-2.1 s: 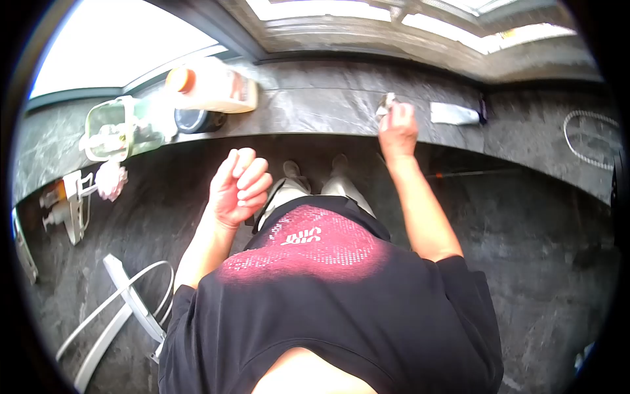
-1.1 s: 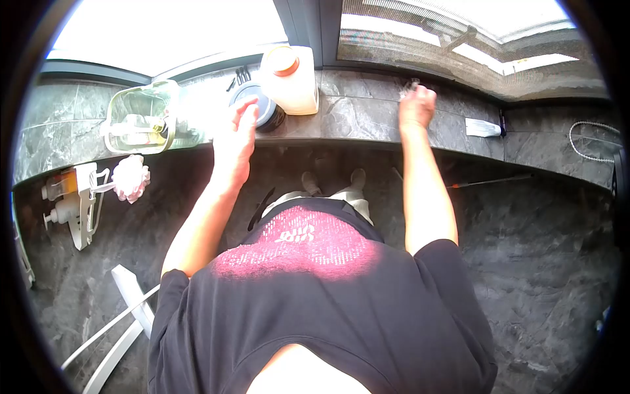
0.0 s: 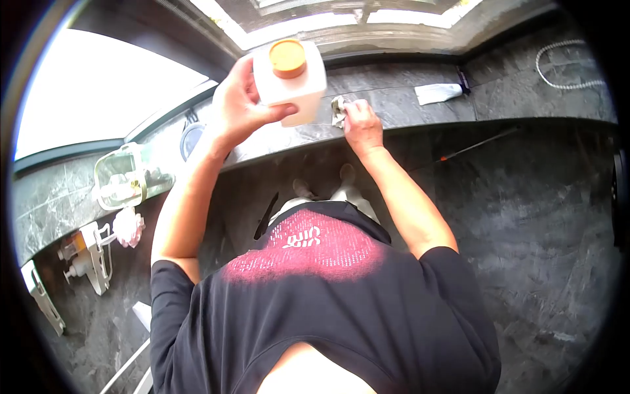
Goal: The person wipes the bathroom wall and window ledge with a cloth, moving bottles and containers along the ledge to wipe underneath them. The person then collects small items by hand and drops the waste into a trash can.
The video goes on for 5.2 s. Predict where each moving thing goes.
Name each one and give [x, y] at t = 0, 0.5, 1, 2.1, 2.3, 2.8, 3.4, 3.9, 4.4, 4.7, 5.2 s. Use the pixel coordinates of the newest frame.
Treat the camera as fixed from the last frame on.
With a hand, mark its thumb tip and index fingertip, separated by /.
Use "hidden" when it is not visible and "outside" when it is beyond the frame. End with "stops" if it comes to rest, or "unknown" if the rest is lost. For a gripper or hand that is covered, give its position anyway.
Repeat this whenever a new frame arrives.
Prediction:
crumpled white wiping cloth: [338, 112] [343, 115] [347, 114] [345, 115] [347, 114] [348, 125] [381, 75] [300, 93] [269, 116] [298, 88] [322, 106]
white bottle with orange cap: [292, 81] [422, 61] [423, 61] [434, 75] [434, 73] [445, 72] stops
round black jar: [194, 142] [194, 142] [194, 142] [194, 142] [194, 142] [194, 142] [194, 142] [194, 142] [194, 142] [201, 145] [209, 140]
left hand: [298, 107]/[272, 57] [429, 73]/[421, 35] [416, 71]/[412, 41] [433, 91]/[424, 71] [433, 90]/[424, 71] [439, 96]/[433, 66] [309, 145]/[319, 140] [175, 185]/[185, 181] [160, 165]/[168, 172] [200, 161]/[174, 131] [203, 158]/[190, 150]
right hand: [346, 114]/[345, 110] [353, 120]/[352, 116] [356, 120]/[355, 117] [352, 119]/[353, 117] [353, 119]/[354, 117] [356, 121]/[355, 116] [386, 78]/[388, 72] [311, 94]/[302, 81] [278, 116]/[274, 112] [294, 90]/[301, 93] [330, 109]/[328, 101]

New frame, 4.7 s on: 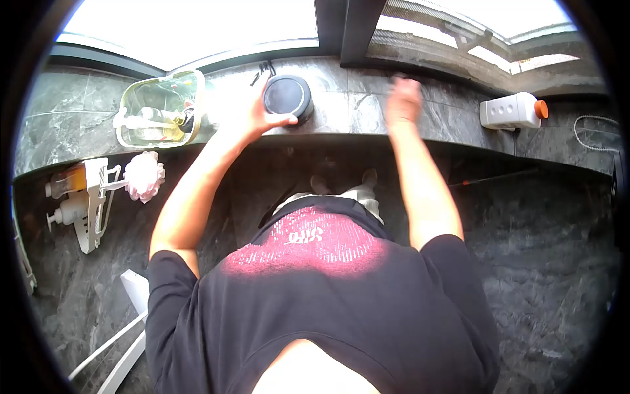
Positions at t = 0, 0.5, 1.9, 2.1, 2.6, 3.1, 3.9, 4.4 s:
crumpled white wiping cloth: [398, 82] [413, 105] [479, 116] [484, 120] [451, 134] [346, 107] [329, 69] [312, 109]
round black jar: [287, 99] [285, 100] [443, 120] [453, 124] [464, 118] stops
left hand: [289, 115]/[265, 72] [281, 115]/[258, 104] [437, 143]/[435, 96] [447, 146]/[440, 100] [434, 143]/[437, 117] [297, 157]/[303, 160] [257, 170]/[263, 173] [255, 170]/[260, 172]
right hand: [396, 82]/[398, 87] [419, 111]/[419, 103] [484, 119]/[486, 110] [487, 123]/[489, 115] [457, 141]/[458, 130] [344, 117]/[343, 110] [334, 74]/[333, 70] [316, 121]/[306, 102]

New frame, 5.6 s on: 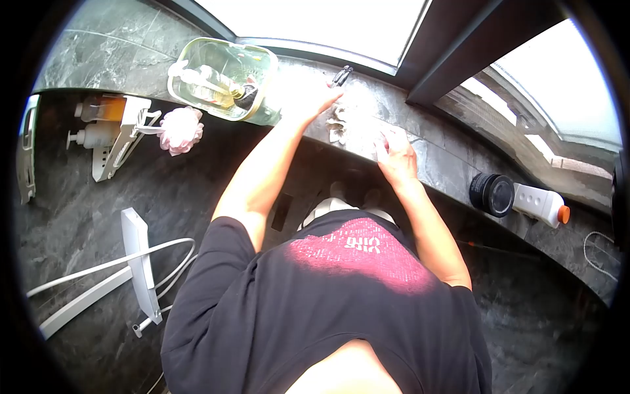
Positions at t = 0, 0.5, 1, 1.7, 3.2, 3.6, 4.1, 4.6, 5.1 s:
bunch of black hair clips: [342, 77] [385, 137] [503, 196] stops
single black hair clip: [322, 79] [322, 79] [322, 79] [322, 79] [360, 98] [404, 141] [514, 241] [512, 222] [509, 187]
white squeeze tube: [301, 104] [301, 104] [301, 104] [301, 104] [312, 110] [374, 138] [505, 216] [490, 207] [482, 189]
left hand: [338, 90]/[326, 90] [377, 138]/[360, 143] [391, 165]/[392, 172] [347, 170]/[349, 177] [307, 129]/[312, 137] [346, 156]/[343, 154] [413, 183]/[415, 172] [471, 193]/[463, 200] [460, 179]/[452, 186]
right hand: [378, 142]/[383, 128] [400, 118]/[394, 115] [519, 208]/[517, 207] [418, 170]/[421, 163] [346, 107]/[345, 105] [386, 145]/[389, 153] [510, 232]/[502, 241] [512, 233]/[512, 229] [517, 201]/[520, 193]

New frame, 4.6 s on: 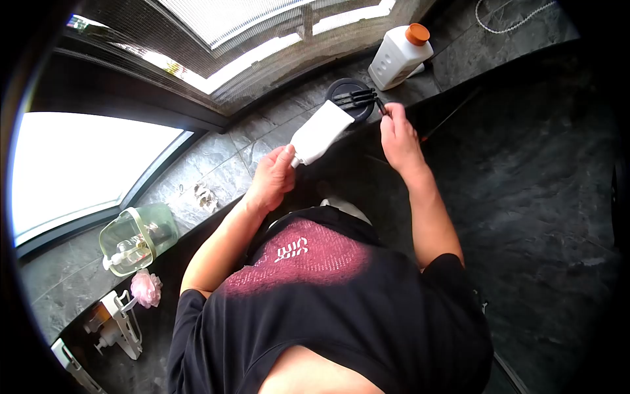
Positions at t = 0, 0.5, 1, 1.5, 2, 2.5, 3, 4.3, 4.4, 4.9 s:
crumpled white wiping cloth: [205, 197] [205, 197] [205, 197] [205, 197] [205, 197] [208, 197] [217, 187] [198, 161] [193, 178] [232, 184]
single black hair clip: [381, 105] [346, 85] [348, 89] [348, 89] [348, 89] hidden hidden hidden hidden hidden
white squeeze tube: [321, 133] [294, 133] [365, 123] [420, 84] [414, 87] stops
left hand: [291, 146]/[298, 155] [268, 151]/[277, 159] [325, 149]/[328, 149] [267, 171]/[271, 170] [205, 229]/[216, 226] [206, 254]/[212, 254] [178, 192]/[173, 190] [198, 251]/[201, 259] [199, 254]/[202, 262] [184, 279]/[195, 289]
right hand: [384, 116]/[385, 111] [361, 87]/[355, 78] [364, 139]/[358, 139] [427, 92]/[427, 91] [276, 184]/[269, 181] [206, 192]/[199, 192] [216, 179]/[209, 176] [199, 160]/[192, 159] [196, 172]/[190, 173] [231, 180]/[222, 172]

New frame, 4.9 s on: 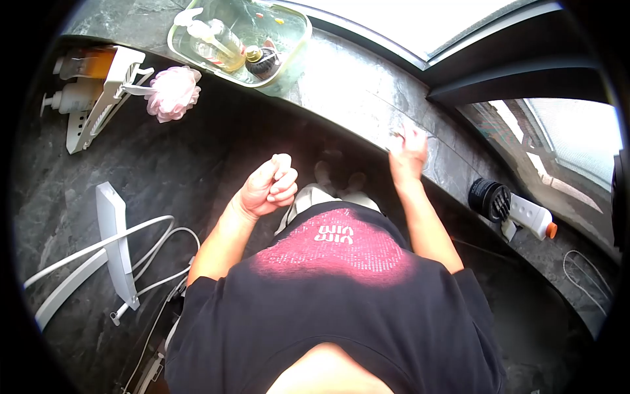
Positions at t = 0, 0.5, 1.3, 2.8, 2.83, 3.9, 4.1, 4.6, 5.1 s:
crumpled white wiping cloth: [397, 138] [351, 109] [409, 136] [445, 148] [454, 153] [413, 92] [363, 56] [284, 47] [216, 52]
translucent green basket with toiletries: [241, 41] [241, 41] [241, 41] [241, 41] [241, 41] [230, 110] [229, 123] [213, 151] [205, 164]
left hand: [274, 154]/[275, 178] [288, 173]/[291, 194] [254, 150]/[258, 161] [236, 103]/[247, 98] [234, 100]/[246, 97] [218, 149]/[223, 162] [219, 166]/[228, 179] [217, 198]/[228, 202] [219, 206]/[227, 213]
right hand: [402, 137]/[405, 123] [352, 111]/[351, 92] [412, 133]/[414, 125] [450, 146]/[452, 139] [452, 149]/[455, 143] [412, 97]/[412, 90] [366, 60]/[364, 53] [257, 20]/[256, 19] [225, 50]/[214, 50]

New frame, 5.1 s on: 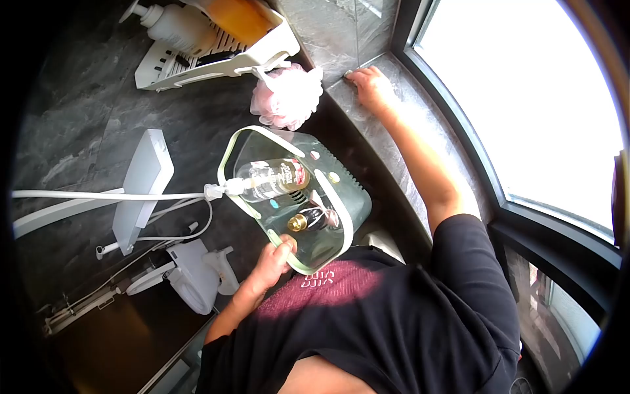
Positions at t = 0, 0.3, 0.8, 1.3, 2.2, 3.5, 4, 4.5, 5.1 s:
crumpled white wiping cloth: [349, 81] [358, 89] [372, 103] [393, 122] [408, 198] [424, 219] [420, 208] [448, 217] [405, 223]
translucent green basket with toiletries: [293, 197] [297, 199] [296, 201] [298, 201] [314, 205] [382, 133] [387, 141] stops
left hand: [289, 243]/[294, 253] [288, 242]/[293, 253] [286, 242]/[291, 253] [287, 243]/[290, 255] [290, 247]/[289, 258] [343, 156]/[341, 181] [318, 184]/[314, 204] [265, 214]/[270, 232] [251, 299]/[261, 310]
right hand: [358, 85]/[348, 77] [357, 114]/[346, 113] [381, 100]/[368, 98] [398, 111]/[385, 110] [419, 191]/[410, 197] [424, 228]/[436, 212] [415, 208]/[424, 204] [453, 210]/[454, 206] [410, 219]/[406, 211]

